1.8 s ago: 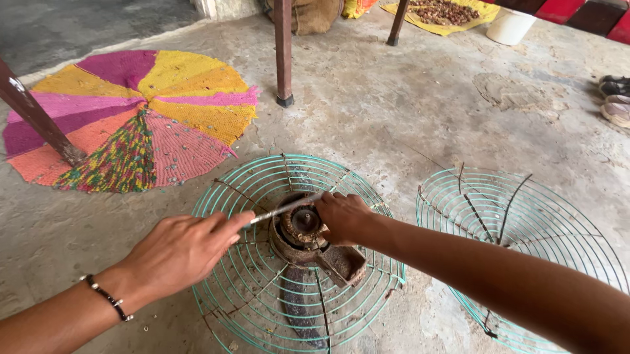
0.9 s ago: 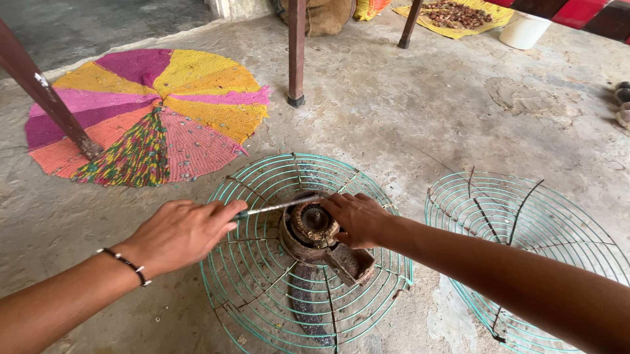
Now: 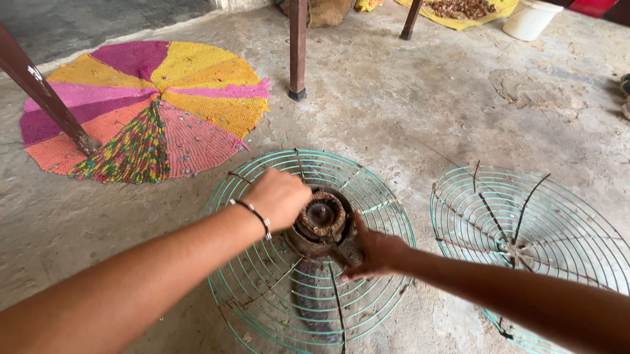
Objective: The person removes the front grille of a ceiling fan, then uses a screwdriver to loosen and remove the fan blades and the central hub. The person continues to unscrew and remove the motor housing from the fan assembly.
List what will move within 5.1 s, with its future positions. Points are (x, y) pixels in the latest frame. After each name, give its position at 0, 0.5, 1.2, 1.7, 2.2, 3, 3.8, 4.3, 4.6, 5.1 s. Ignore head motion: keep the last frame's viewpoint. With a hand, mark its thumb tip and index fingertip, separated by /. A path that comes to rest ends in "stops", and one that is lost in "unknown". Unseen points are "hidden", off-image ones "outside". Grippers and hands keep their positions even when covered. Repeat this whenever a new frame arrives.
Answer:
green-handled screwdriver: hidden hidden (284, 215) (304, 188) (310, 180) (320, 167) (327, 196) (321, 190) (313, 175) (327, 191)
left hand: (293, 204)/(290, 204) (281, 207)/(278, 206) (271, 224)/(261, 220) (305, 185)/(293, 166) (335, 192)/(330, 181) (322, 160)/(310, 154) (339, 191)/(331, 181) (330, 177)/(321, 170) (318, 171)/(312, 164) (328, 208)/(329, 196)
right hand: (341, 282)/(359, 210) (342, 279)/(357, 210) (346, 282)/(354, 209) (351, 280)/(356, 213) stops

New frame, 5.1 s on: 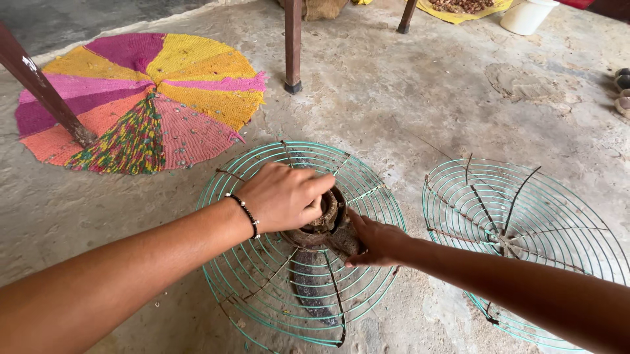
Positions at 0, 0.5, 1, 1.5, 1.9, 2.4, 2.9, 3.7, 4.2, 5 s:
green-handled screwdriver: (315, 182) (328, 197) (342, 212) (312, 224) (319, 225) (310, 229) (376, 238) (395, 185) (385, 174) (386, 176)
left hand: (316, 198)/(316, 187) (308, 177)/(314, 170) (322, 209)/(329, 205) (307, 237)/(303, 217) (303, 258)/(310, 226) (296, 246)/(301, 227) (382, 288)/(372, 270) (329, 232)/(333, 224) (332, 214)/(340, 206) (328, 210)/(338, 204)
right hand: (346, 270)/(350, 208) (358, 280)/(355, 218) (400, 226)/(373, 213) (394, 232)/(379, 201) (403, 245)/(388, 213) (395, 248)/(380, 216) (355, 215)/(345, 201) (379, 210)/(364, 207) (370, 205)/(366, 205) (370, 205)/(368, 206)

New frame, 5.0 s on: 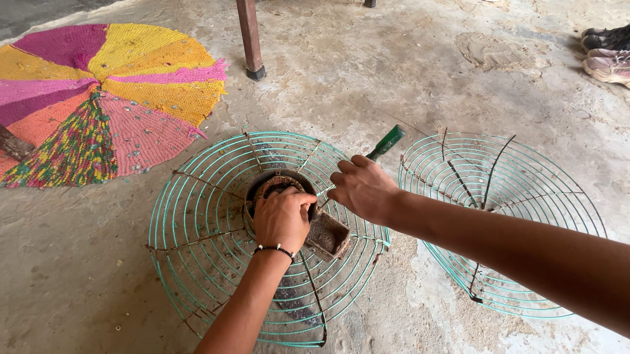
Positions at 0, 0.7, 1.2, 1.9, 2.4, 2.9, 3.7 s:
green-handled screwdriver: (361, 166) (350, 173) (340, 163) (338, 155) (348, 158) (351, 166) (354, 167)
left hand: (303, 208)/(313, 199) (310, 204)/(314, 198) (311, 211)/(313, 204) (318, 211)/(315, 204) (324, 203)/(323, 202) stops
right hand: (347, 199)/(344, 199) (350, 209)/(341, 203) (336, 200)/(336, 194) (329, 194)/(338, 195) (345, 149)/(353, 123) (367, 97)/(367, 132) (383, 95)/(380, 134)

